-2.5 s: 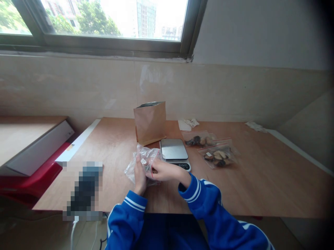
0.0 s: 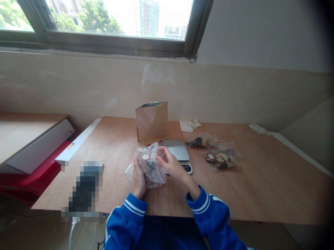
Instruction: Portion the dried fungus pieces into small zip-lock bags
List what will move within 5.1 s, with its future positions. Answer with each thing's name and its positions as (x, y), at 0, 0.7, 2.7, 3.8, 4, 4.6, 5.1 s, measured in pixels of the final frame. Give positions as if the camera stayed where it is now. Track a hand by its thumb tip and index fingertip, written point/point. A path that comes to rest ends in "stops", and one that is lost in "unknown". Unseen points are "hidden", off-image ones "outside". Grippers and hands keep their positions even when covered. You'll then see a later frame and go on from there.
clear zip-lock bag with red seal: (151, 165) (158, 171) (160, 171) (157, 160) (158, 161) (158, 162) (151, 160)
dark dried fungus piece: (151, 165) (157, 174) (160, 174) (153, 167) (154, 166) (156, 164) (165, 152)
left hand: (137, 158)/(146, 154) (73, 175)/(74, 177) (84, 173)/(82, 174) (152, 175)/(155, 167) (154, 174)/(155, 165) (154, 174)/(155, 168) (148, 170)/(150, 162)
right hand: (157, 155)/(156, 150) (168, 161)/(165, 162) (170, 161)/(168, 163) (156, 166)/(153, 162) (153, 174)/(152, 168) (155, 174)/(154, 167) (158, 159)/(159, 153)

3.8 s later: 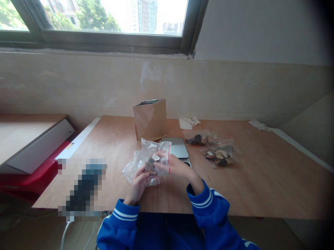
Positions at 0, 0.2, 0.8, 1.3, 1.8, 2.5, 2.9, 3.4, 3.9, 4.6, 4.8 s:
clear zip-lock bag with red seal: (156, 158) (157, 159) (157, 160) (149, 158) (144, 160) (142, 159) (142, 161) (145, 164) (143, 164) (149, 160) (148, 162)
stack of empty zip-lock bags: (133, 169) (133, 169) (133, 169) (133, 169) (133, 169) (133, 169) (133, 169) (139, 174) (144, 178) stops
dark dried fungus piece: (151, 165) (152, 164) (155, 162) (163, 150) (150, 86) (145, 103) hidden hidden hidden hidden hidden
left hand: (151, 173)/(153, 165) (152, 172)/(153, 163) (152, 172)/(154, 166) (147, 168)/(149, 160) (138, 166)/(140, 157) (137, 167)/(139, 156) (138, 165)/(142, 157) (133, 177)/(138, 168) (129, 177)/(129, 168) (133, 172)/(132, 169) (133, 177)/(133, 176)
right hand: (154, 164)/(151, 160) (152, 172)/(150, 166) (154, 171)/(152, 165) (156, 157)/(157, 151) (144, 91)/(147, 86) (146, 103)/(146, 106) (141, 136)/(138, 131) (158, 142)/(158, 142) (146, 165)/(153, 152) (158, 158)/(163, 150) (157, 158)/(162, 150)

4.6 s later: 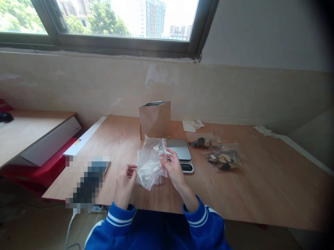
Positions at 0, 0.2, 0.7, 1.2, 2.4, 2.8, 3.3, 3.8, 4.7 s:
clear zip-lock bag with red seal: (152, 160) (151, 161) (149, 160) (147, 164) stops
clear zip-lock bag with red seal: (222, 159) (222, 159) (222, 159) (222, 159) (223, 159) (223, 158) (223, 159) (222, 158) (177, 160)
left hand: (136, 170)/(135, 167) (136, 175)/(136, 174) (142, 179)/(137, 175) (81, 173)/(82, 169) (97, 178)/(88, 170) (90, 180)/(87, 170) (88, 180)/(88, 171) (82, 168)/(81, 170) (176, 168)/(183, 173)
right hand: (161, 157)/(166, 150) (160, 158)/(165, 150) (156, 160)/(162, 148) (145, 171)/(143, 161) (229, 163)/(224, 160) (228, 163)/(224, 159) (228, 163)/(225, 160) (224, 155)/(218, 148) (182, 164)/(182, 164)

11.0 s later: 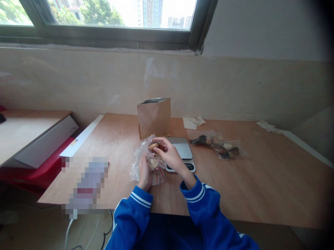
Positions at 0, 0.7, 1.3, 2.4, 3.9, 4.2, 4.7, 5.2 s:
clear zip-lock bag with red seal: (154, 155) (151, 154) (150, 153) (149, 154) (157, 149) (155, 151) (153, 154) (155, 155)
brown dried fungus slices: (154, 147) (151, 92) (153, 102) hidden hidden hidden hidden hidden
handful of pale dried fungus slices: (154, 165) (152, 163) (152, 162) (152, 163) (160, 152) (161, 152) (177, 125) (159, 97)
right hand: (155, 149)/(154, 142) (154, 91)/(150, 89) (155, 104)/(152, 101) (151, 158)/(149, 160) (155, 158)/(155, 150) (153, 159)/(154, 150) (169, 127)/(172, 122) (154, 96)/(155, 94)

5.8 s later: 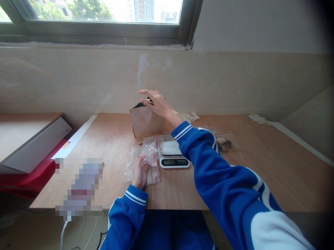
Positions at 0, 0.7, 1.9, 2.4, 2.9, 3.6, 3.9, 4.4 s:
clear zip-lock bag with red seal: (148, 153) (150, 152) (157, 157) (156, 165) (143, 163) stops
clear zip-lock bag with red seal: (223, 143) (223, 143) (223, 143) (223, 143) (223, 143) (223, 144) (229, 146) (237, 148)
left hand: (145, 155)/(146, 156) (145, 156)/(145, 156) (150, 162)/(148, 161) (151, 160)/(151, 163) (132, 156)/(132, 157) (150, 163)/(148, 153) (150, 162)/(147, 156) (137, 160)/(140, 157)
right hand: (141, 101)/(142, 98) (154, 108)/(147, 106) (170, 144)/(164, 147) (173, 153)/(165, 154) (207, 143)/(210, 139) (218, 148)/(217, 147) (227, 149)/(229, 147) (244, 155)/(243, 148)

